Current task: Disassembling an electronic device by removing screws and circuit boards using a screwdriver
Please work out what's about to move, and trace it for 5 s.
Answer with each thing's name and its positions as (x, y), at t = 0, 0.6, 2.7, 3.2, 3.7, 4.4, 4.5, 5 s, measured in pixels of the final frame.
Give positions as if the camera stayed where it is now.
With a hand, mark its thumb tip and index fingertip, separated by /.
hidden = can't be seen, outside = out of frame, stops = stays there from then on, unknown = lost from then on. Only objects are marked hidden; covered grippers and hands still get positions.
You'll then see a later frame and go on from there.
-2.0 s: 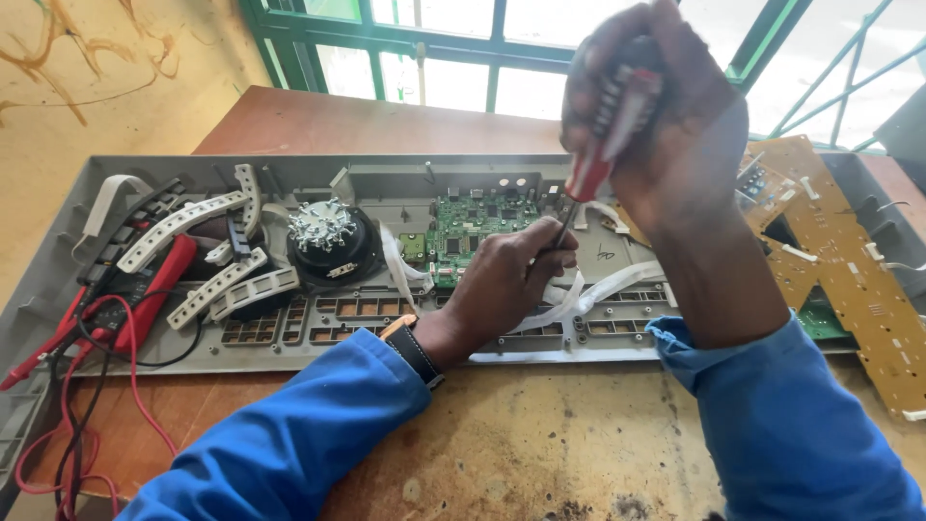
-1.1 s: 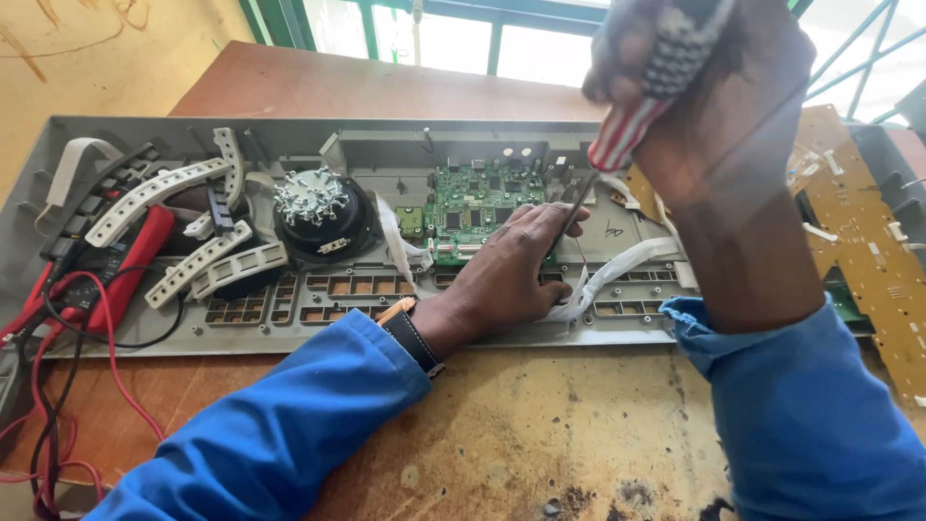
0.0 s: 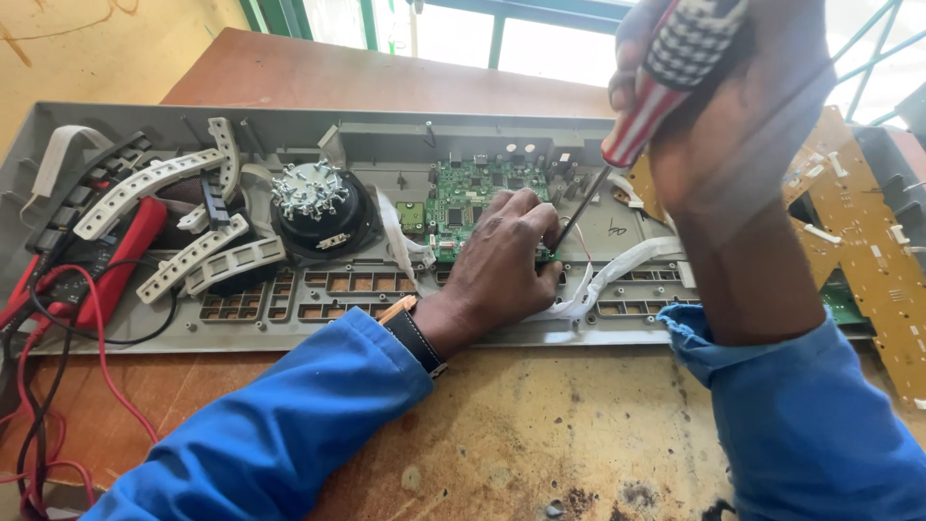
screwdriver with stars-and-stripes handle: (637, 127) (624, 133) (632, 146) (625, 139) (630, 136) (635, 132) (624, 123) (629, 122)
left hand: (555, 268)/(552, 246) (544, 259)/(548, 251) (535, 260)/(545, 250) (533, 267)/(545, 250) (537, 258)/(544, 249) (542, 253)/(548, 243) (545, 251)/(548, 245) (537, 255)/(553, 244)
right hand: (795, 24)/(668, 22) outside/(655, 27) (758, 37)/(669, 67) (752, 35)/(656, 68) unknown

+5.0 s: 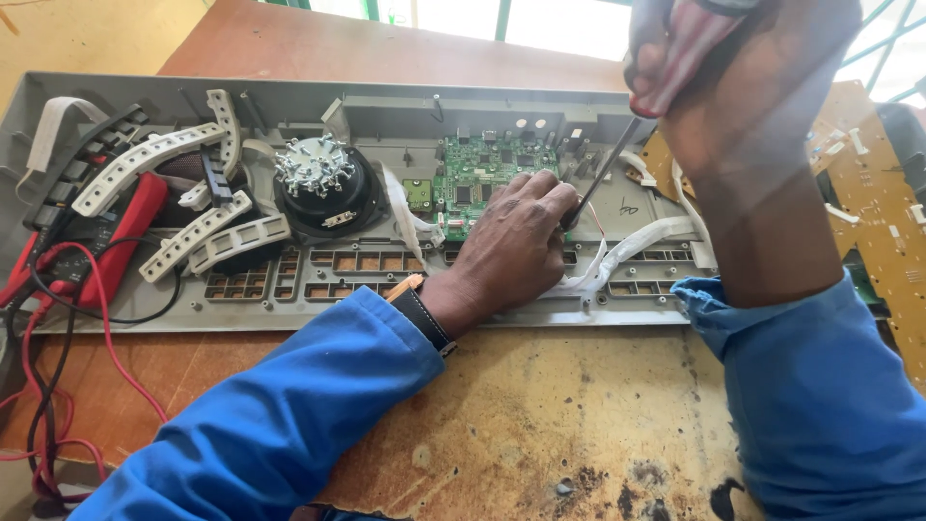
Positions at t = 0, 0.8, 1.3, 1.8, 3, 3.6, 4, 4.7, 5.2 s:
screwdriver with stars-and-stripes handle: (660, 90) (731, 81) (747, 69) (713, 78) (654, 89) (643, 69) (654, 64) (658, 59) (644, 63)
left hand: (550, 234)/(566, 222) (555, 227)/(564, 233) (563, 214)/(564, 229) (372, 108)/(365, 105) (553, 187)/(583, 152) (586, 182)/(590, 192) (611, 152)/(627, 153) (610, 157)/(596, 162) (614, 173)/(578, 166)
right hand: outside outside outside outside outside outside outside outside/(653, 17) outside/(625, 5)

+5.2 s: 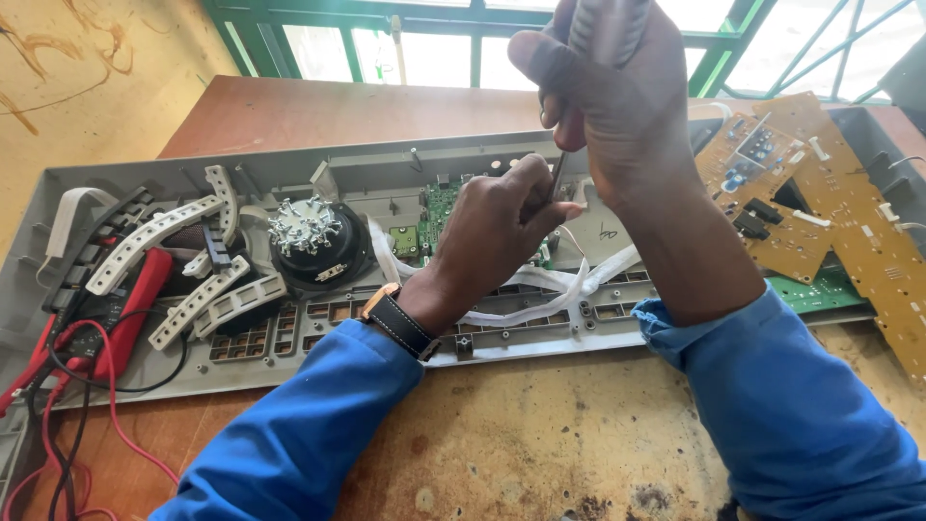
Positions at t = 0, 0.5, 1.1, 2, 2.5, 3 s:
screwdriver with stars-and-stripes handle: (576, 119) (566, 116) (582, 101) (593, 115) (556, 127) (559, 133)
left hand: (577, 208)/(543, 205) (558, 201)/(553, 206) (570, 202)/(544, 200) (442, 197)/(427, 206) (326, 194)/(326, 189) (432, 175)/(420, 187)
right hand: (511, 48)/(551, 72) (504, 58)/(536, 76) (526, 38)/(565, 75) outside/(572, 55) (669, 1)/(530, 75) (659, 19)/(537, 75)

